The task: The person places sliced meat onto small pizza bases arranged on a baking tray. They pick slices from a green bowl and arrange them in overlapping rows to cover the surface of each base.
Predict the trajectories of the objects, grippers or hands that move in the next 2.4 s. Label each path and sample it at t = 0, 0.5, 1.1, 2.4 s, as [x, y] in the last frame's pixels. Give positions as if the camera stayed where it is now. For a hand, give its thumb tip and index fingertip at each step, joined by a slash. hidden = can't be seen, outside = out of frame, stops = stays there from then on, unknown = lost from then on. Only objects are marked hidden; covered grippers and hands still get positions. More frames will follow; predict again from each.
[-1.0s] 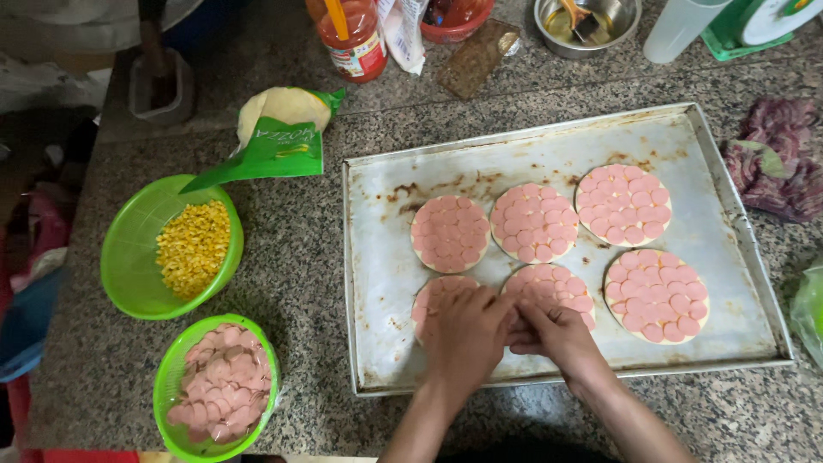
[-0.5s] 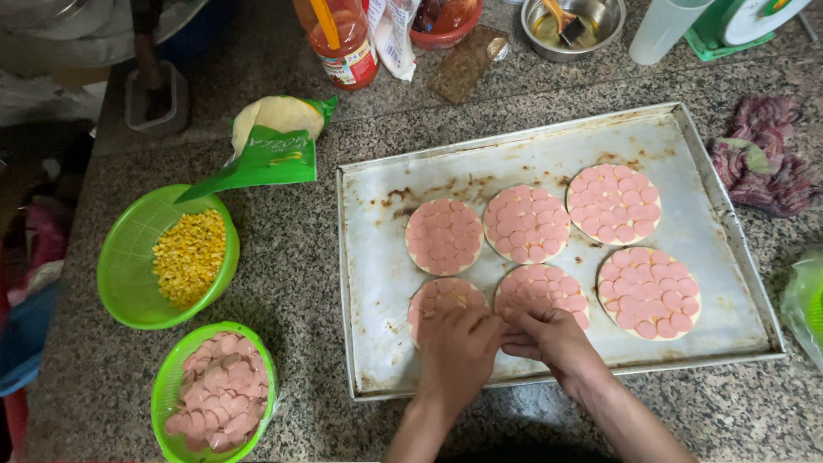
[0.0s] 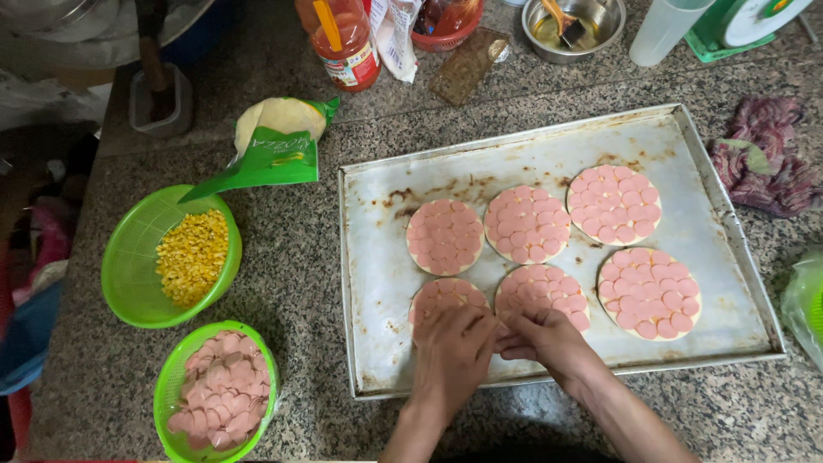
handful of pink meat slices: [502, 327] [522, 311] stops
left hand: [492, 326]/[491, 330] [487, 333]/[477, 341] [478, 324]/[471, 331] [482, 342]/[474, 347]
right hand: [505, 316]/[498, 327] [519, 304]/[516, 306] [518, 312]/[511, 310] [519, 318]/[512, 311]

